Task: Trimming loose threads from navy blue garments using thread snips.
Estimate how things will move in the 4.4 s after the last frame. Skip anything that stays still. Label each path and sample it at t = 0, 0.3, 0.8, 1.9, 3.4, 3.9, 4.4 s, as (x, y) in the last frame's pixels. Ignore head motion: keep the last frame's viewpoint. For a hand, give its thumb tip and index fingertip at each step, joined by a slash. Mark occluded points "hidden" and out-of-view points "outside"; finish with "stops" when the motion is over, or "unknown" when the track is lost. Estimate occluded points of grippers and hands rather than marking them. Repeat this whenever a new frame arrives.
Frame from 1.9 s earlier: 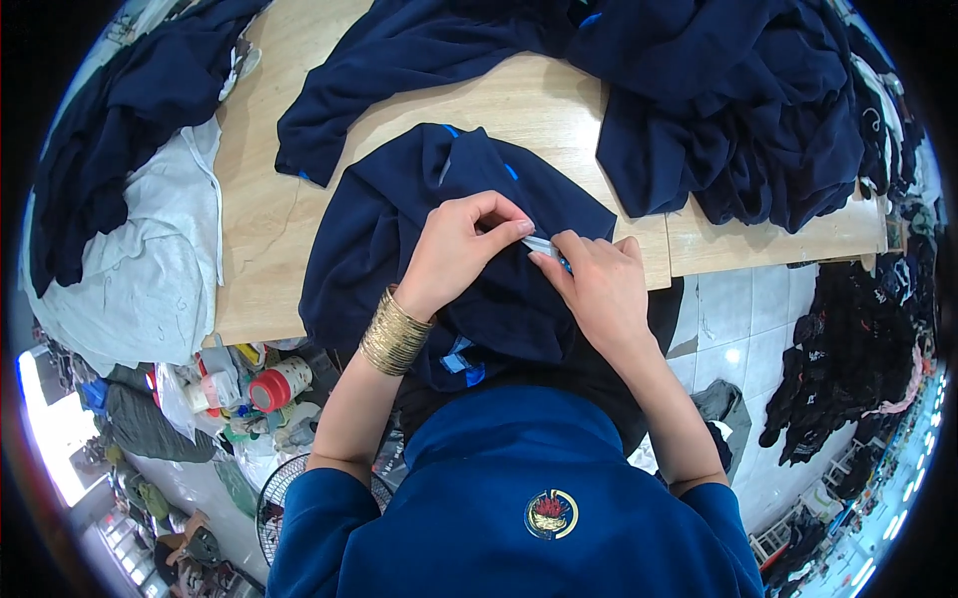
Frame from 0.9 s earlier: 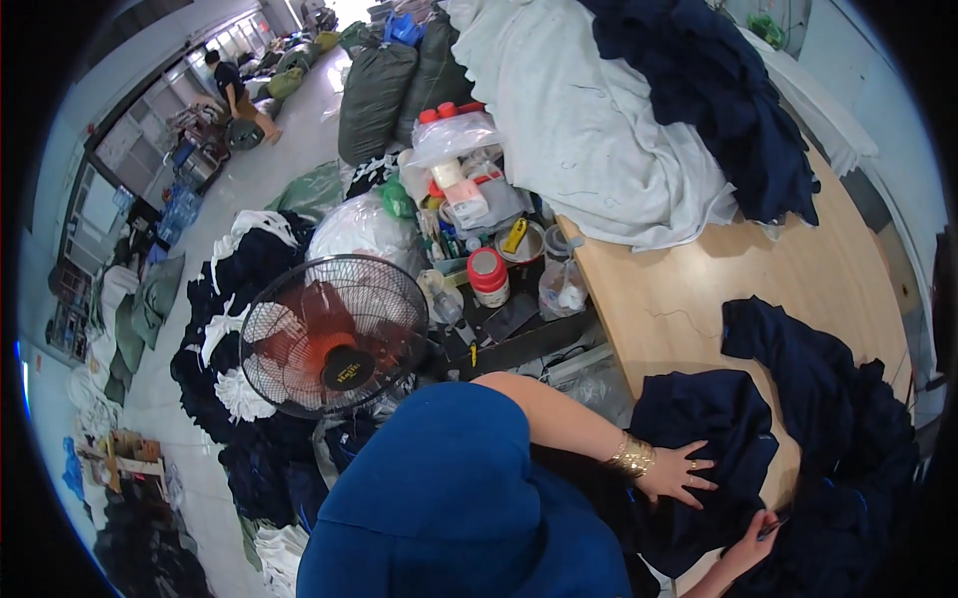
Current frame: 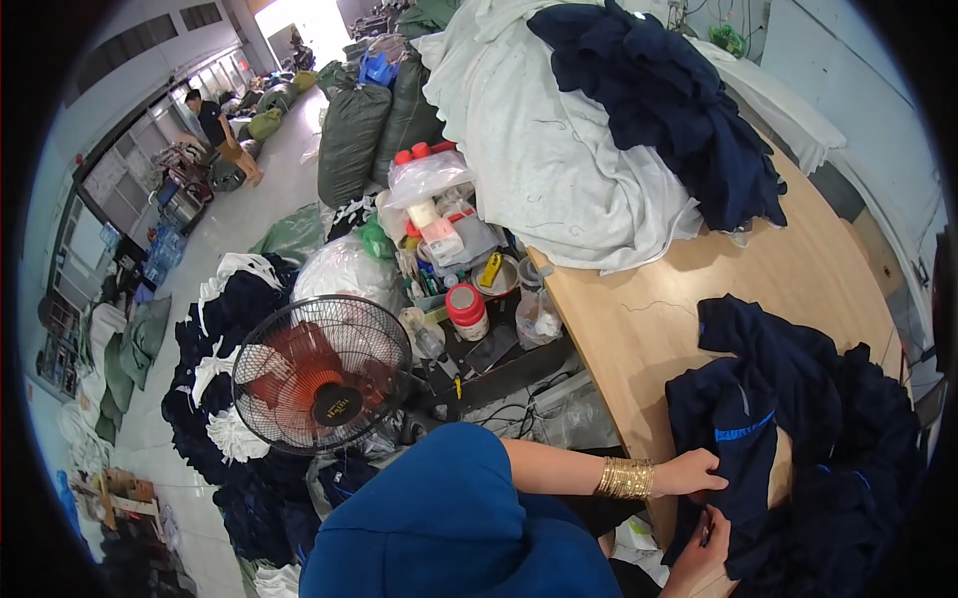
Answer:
navy pants with blue trim: (721, 456) (719, 460) (712, 459) (701, 472) (723, 495) stops
blue-handled thread snips: (707, 529) (699, 547) (712, 585) (700, 585) (738, 559) (714, 551) (715, 544)
left hand: (725, 484)/(706, 480) (725, 472)/(729, 472) (760, 521)/(760, 511) (672, 499)/(672, 498) (730, 509)/(723, 515) stops
right hand: (708, 515)/(712, 509) (700, 529)/(705, 524) (718, 568)/(720, 564) (696, 562)/(699, 562) (727, 540)/(748, 536) (698, 546)/(724, 544) (704, 543)/(723, 544)

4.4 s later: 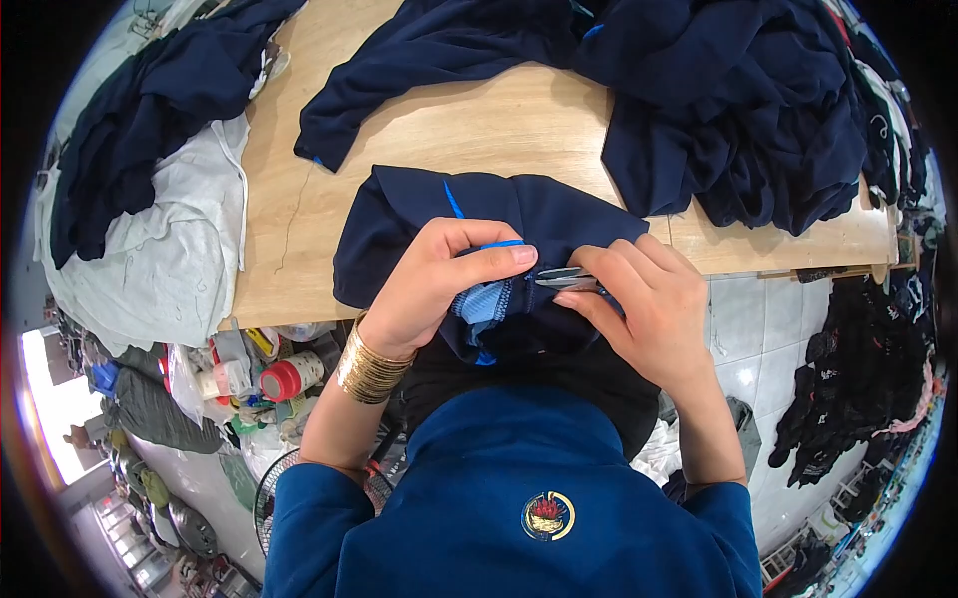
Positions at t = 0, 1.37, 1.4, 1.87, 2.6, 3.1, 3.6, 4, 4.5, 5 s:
navy pants with blue trim: (486, 248) (474, 255) (475, 255) (480, 256) (482, 255) (489, 256) (490, 256) (493, 255) (493, 255) (498, 275)
blue-handled thread snips: (576, 281) (626, 267) (622, 277) (592, 297) (611, 300) (600, 301) (598, 301) (598, 298) (646, 285) (687, 245)
left hand: (525, 249)/(532, 262) (532, 279)/(539, 276) (532, 280)/(539, 276) (542, 278)/(546, 279) (545, 274)/(547, 279) (554, 278)/(553, 286) (553, 278)/(553, 285) (551, 277)/(551, 284) (550, 278)/(556, 280) (455, 257)/(476, 238)
right hand: (562, 297)/(586, 268) (589, 276)/(612, 237) (591, 286)/(615, 247) (580, 312)/(607, 283) (585, 314)/(616, 286) (584, 310)/(612, 289) (584, 309)/(611, 289) (584, 308)/(610, 289) (584, 302)/(601, 267) (642, 242)/(637, 243)

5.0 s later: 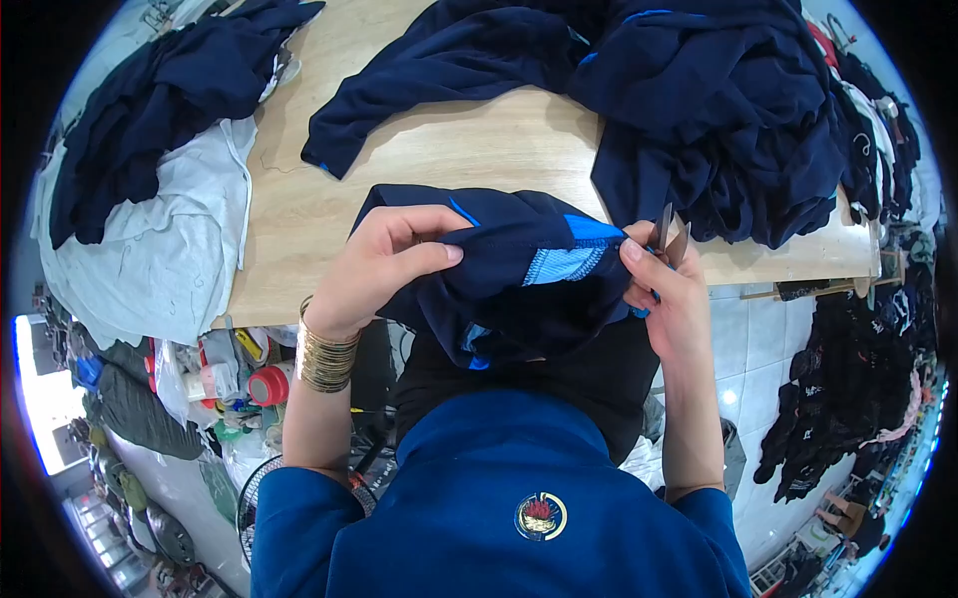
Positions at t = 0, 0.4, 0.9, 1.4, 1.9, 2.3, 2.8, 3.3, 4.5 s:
navy pants with blue trim: (494, 272) (485, 268) (523, 294) (469, 249) (526, 122) (594, 146) (566, 159) (568, 153) (530, 157)
blue-handled thread snips: (666, 247) (642, 243) (550, 213) (494, 286) (580, 28) (545, 217) (624, 307) (600, 287) (683, 293)
left hand: (456, 254)/(474, 240) (513, 268)/(527, 237) (458, 185)/(460, 219) (337, 72)/(353, 52) (237, 68)/(267, 50) (455, 228)/(462, 217) (551, 265)/(558, 254) (561, 272)/(566, 263) (336, 167)/(345, 154)
right hand: (626, 244)/(621, 246) (601, 248)/(593, 251) (535, 218)/(559, 217) (499, 303)/(510, 277) (592, 53)/(598, 45) (558, 237)/(563, 226) (606, 308)/(621, 296) (589, 289)/(608, 283) (669, 284)/(678, 275)

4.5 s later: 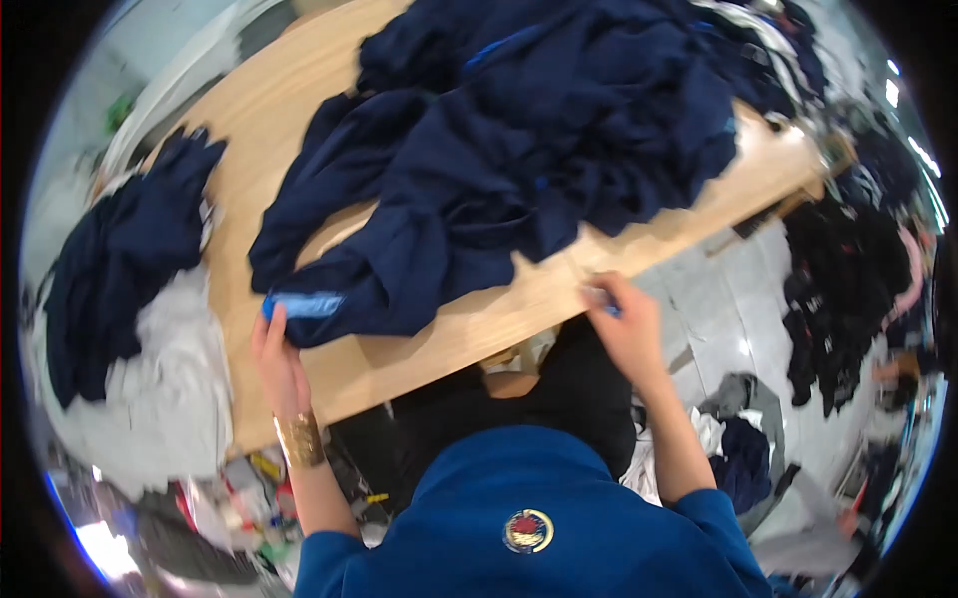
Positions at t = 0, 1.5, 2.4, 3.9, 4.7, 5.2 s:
navy pants with blue trim: (427, 239) (413, 276) (394, 292) (400, 278) stops
blue-handled thread snips: (603, 299) (550, 324) (523, 316) (524, 311) (526, 325) (526, 315)
left hand: (275, 309)/(279, 295) (393, 375)/(397, 360) (448, 331)/(459, 306) (458, 346)/(443, 332) (461, 336)/(449, 322) (460, 334)/(449, 330)
right hand: (587, 298)/(593, 285) (532, 323)/(533, 310) (490, 336)/(490, 328) (482, 336)/(498, 329) stops

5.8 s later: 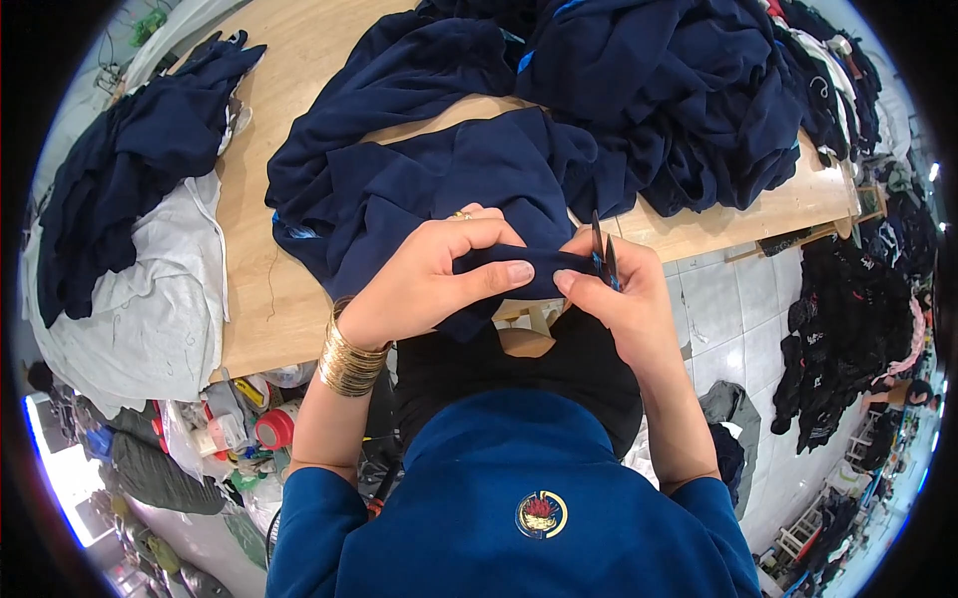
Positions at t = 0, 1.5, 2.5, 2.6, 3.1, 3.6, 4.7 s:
navy pants with blue trim: (452, 199) (459, 222) (459, 222) (465, 222) (454, 226) (446, 226) (437, 239)
blue-handled thread snips: (605, 259) (688, 229) (567, 287) (597, 278) (630, 146) (521, 309) (545, 357)
left hand: (529, 277)/(519, 271) (196, 589)/(196, 581) (225, 528)/(236, 522) (231, 531)/(242, 526) (234, 551)/(248, 551) (250, 477)/(270, 491) (473, 325)/(488, 307)
right hand: (553, 279)/(560, 273) (665, 217)/(671, 220) (568, 297)/(566, 268) (589, 285)/(600, 249) (588, 151)/(593, 99) (504, 318)/(506, 305) (508, 341)/(504, 324)

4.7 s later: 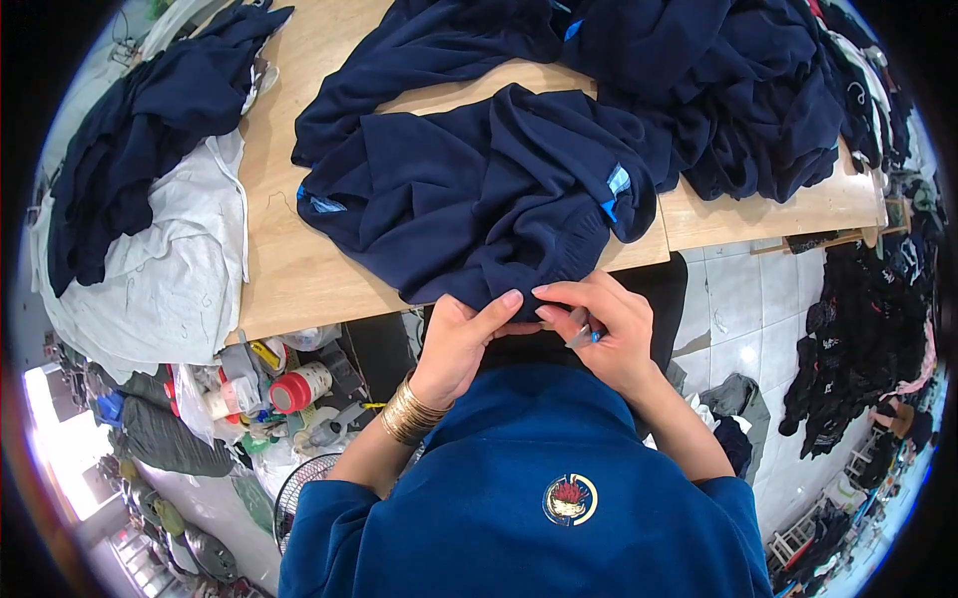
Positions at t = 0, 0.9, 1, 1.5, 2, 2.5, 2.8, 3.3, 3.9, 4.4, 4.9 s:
navy pants with blue trim: (479, 202) (480, 191) (481, 189) (488, 188) (491, 186) (486, 187) (475, 179) (446, 176) (502, 246) (575, 239) (569, 261)
blue-handled thread snips: (585, 332) (590, 292) (592, 291) (593, 287) (590, 283) (602, 279) (614, 268) (560, 198) (600, 175) (674, 236) (654, 229)
left hand: (513, 294)/(527, 276) (531, 280)/(529, 246) (532, 279)/(529, 241) (524, 271)/(526, 238) (525, 269)/(533, 248) (540, 274)/(531, 239) (543, 275)/(533, 239) (452, 223)/(444, 179) (471, 169)/(448, 136) (579, 238)/(574, 188) unknown
right hand: (548, 312)/(546, 295) (574, 304)/(602, 283) (576, 304)/(603, 283) (577, 300)/(604, 274) (575, 297)/(601, 276) (587, 289)/(611, 275) (583, 284)/(611, 243) (537, 201)/(535, 178) (552, 166)/(577, 151) (628, 239)/(644, 227) (629, 249)/(645, 232)

